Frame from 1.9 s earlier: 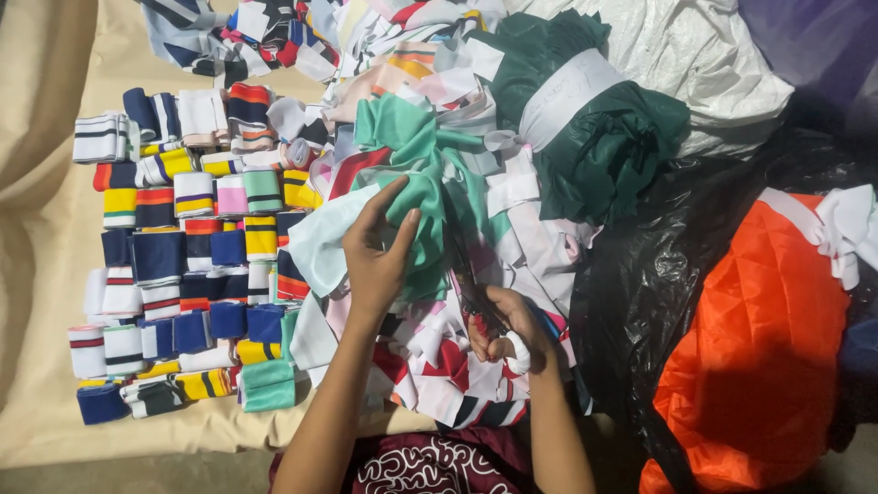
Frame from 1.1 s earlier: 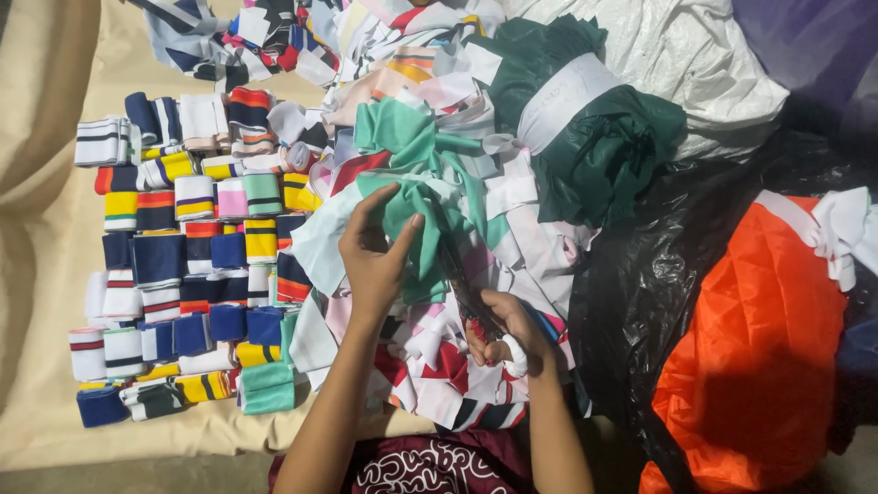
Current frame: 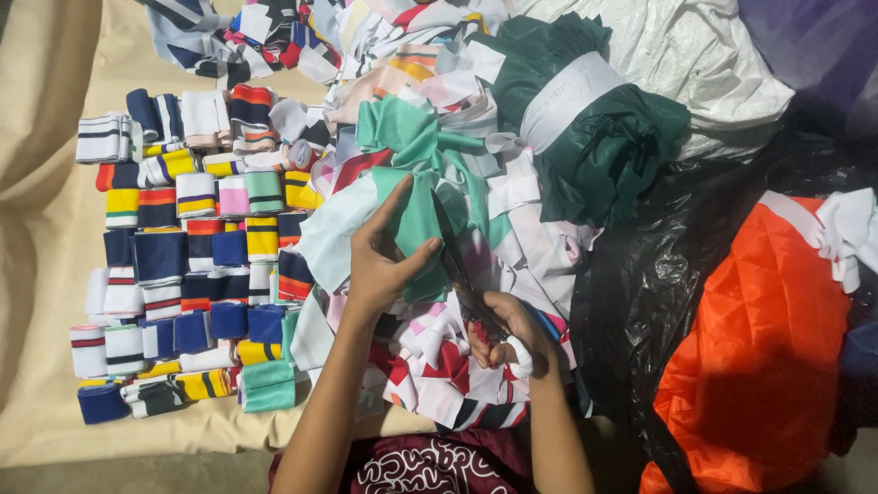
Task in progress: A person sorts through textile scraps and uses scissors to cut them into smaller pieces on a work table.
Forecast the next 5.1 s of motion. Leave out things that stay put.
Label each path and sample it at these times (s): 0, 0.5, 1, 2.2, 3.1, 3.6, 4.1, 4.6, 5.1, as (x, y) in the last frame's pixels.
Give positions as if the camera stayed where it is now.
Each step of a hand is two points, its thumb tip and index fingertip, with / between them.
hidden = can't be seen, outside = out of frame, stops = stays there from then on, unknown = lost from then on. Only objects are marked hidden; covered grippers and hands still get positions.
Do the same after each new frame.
mint green fabric piece: (417, 228) (417, 226) (422, 226) (431, 229) (436, 225) (438, 224) (439, 225) (439, 226) (427, 231)
left hand: (439, 241)/(403, 174) (444, 242)/(404, 175) (450, 248)/(410, 178) (458, 262)/(413, 180) (461, 266)/(418, 176) (463, 268)/(421, 178) (463, 268)/(424, 180) (466, 266)/(427, 183) (453, 234)/(420, 175)
right hand: (481, 366)/(467, 337) (479, 362)/(470, 335) (483, 359)/(469, 332) (479, 362)/(471, 331) (464, 357)/(463, 314) (467, 356)/(467, 321) (468, 354)/(465, 314) (468, 347)/(468, 317) (471, 360)/(467, 321)

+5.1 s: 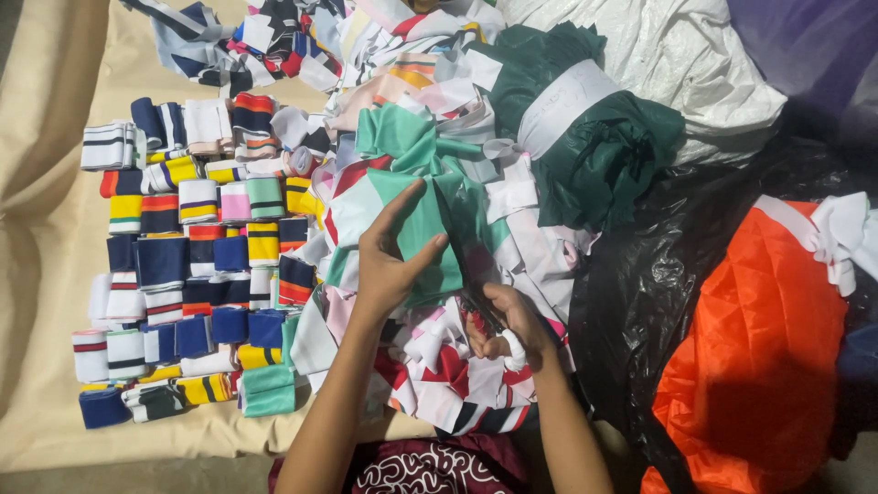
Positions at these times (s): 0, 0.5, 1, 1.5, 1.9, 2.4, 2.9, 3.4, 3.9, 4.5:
left hand: (450, 239)/(418, 182) (449, 242)/(408, 172) (445, 248)/(406, 171) (430, 231)/(399, 171) (434, 233)/(395, 173) (428, 227)/(402, 176) (416, 220)/(396, 181) (439, 232)/(402, 175) (408, 219)/(389, 187) (438, 237)/(393, 176)

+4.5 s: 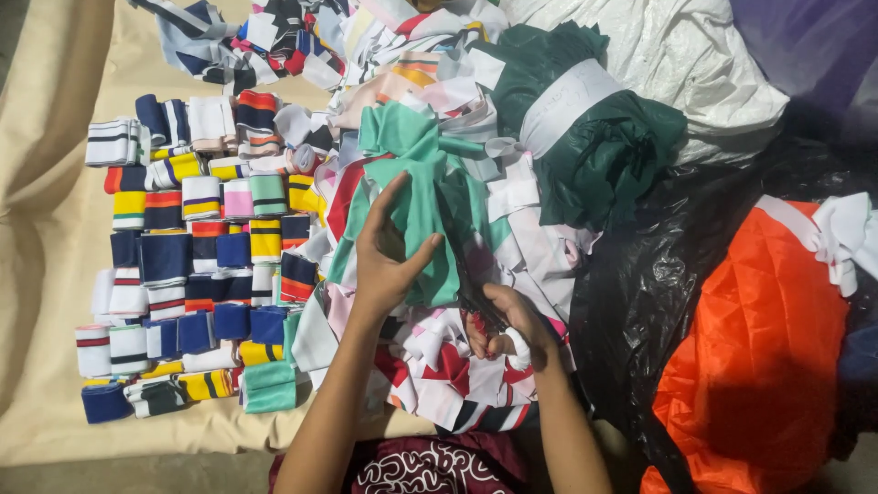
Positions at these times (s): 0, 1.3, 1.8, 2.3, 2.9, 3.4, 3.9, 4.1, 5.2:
left hand: (440, 235)/(396, 174) (441, 241)/(395, 170) (432, 231)/(392, 170) (445, 239)/(403, 176) (424, 221)/(401, 182) (432, 224)/(402, 189) (431, 227)/(397, 188) (436, 231)/(397, 189) (386, 193)/(394, 191)

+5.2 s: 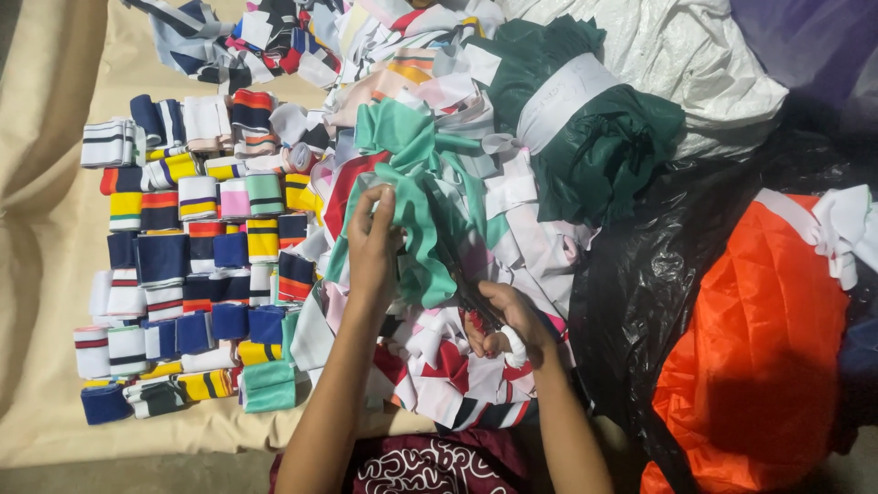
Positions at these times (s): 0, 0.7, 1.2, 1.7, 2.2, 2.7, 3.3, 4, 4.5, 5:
mint green fabric piece: (416, 235) (423, 235) (419, 233) (420, 232) (421, 233) (427, 234) (430, 233) stops
left hand: (383, 192)/(392, 189) (408, 212)/(407, 192) (438, 229)/(405, 171) (440, 238)/(406, 172) (441, 241)/(405, 173) (446, 248)/(409, 174) (450, 251)/(408, 171) (450, 256)/(405, 169) (450, 263)/(399, 170) (449, 263)/(402, 176)

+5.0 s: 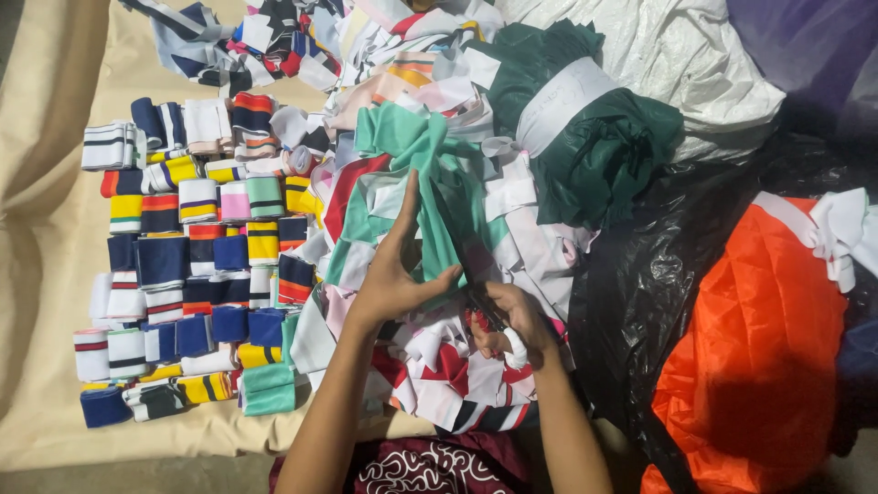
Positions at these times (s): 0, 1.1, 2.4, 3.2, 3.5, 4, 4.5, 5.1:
left hand: (449, 264)/(402, 176) (428, 221)/(411, 177) (444, 233)/(391, 180) (451, 240)/(402, 183) (449, 242)/(400, 185) (421, 218)/(361, 175) (434, 220)/(404, 184) (442, 227)/(407, 185)

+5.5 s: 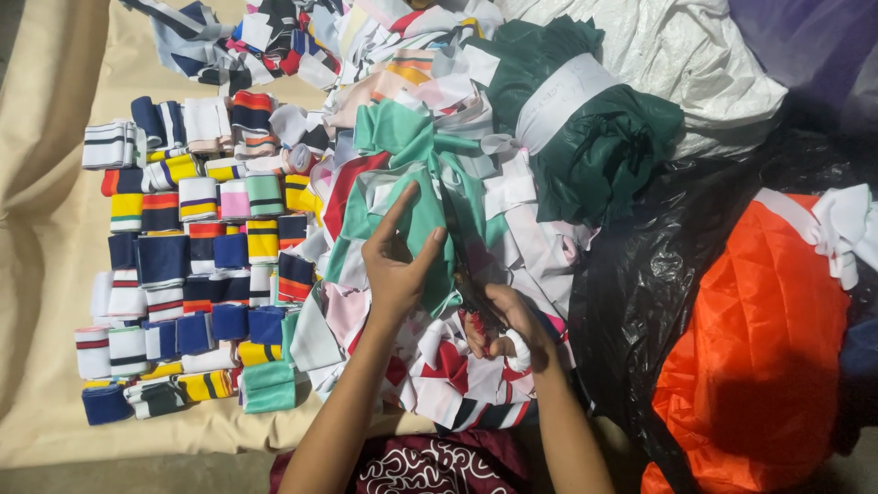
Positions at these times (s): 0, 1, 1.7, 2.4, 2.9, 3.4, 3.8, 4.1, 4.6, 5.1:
mint green fabric piece: (427, 235) (433, 237) (433, 238) (436, 238) (439, 241) (443, 243) stops
left hand: (444, 230)/(409, 184) (456, 241)/(420, 189) (453, 244)/(416, 189) (459, 249)/(422, 190) (461, 255)/(425, 191) (463, 261)/(432, 196) stops
right hand: (478, 372)/(460, 312) (472, 364)/(462, 318) (469, 358)/(466, 326) (468, 358)/(462, 321) (468, 361)/(465, 325) (473, 365)/(469, 326) (470, 363)/(467, 325) (470, 360)/(467, 323) (478, 357)/(469, 321) (482, 357)/(470, 318)

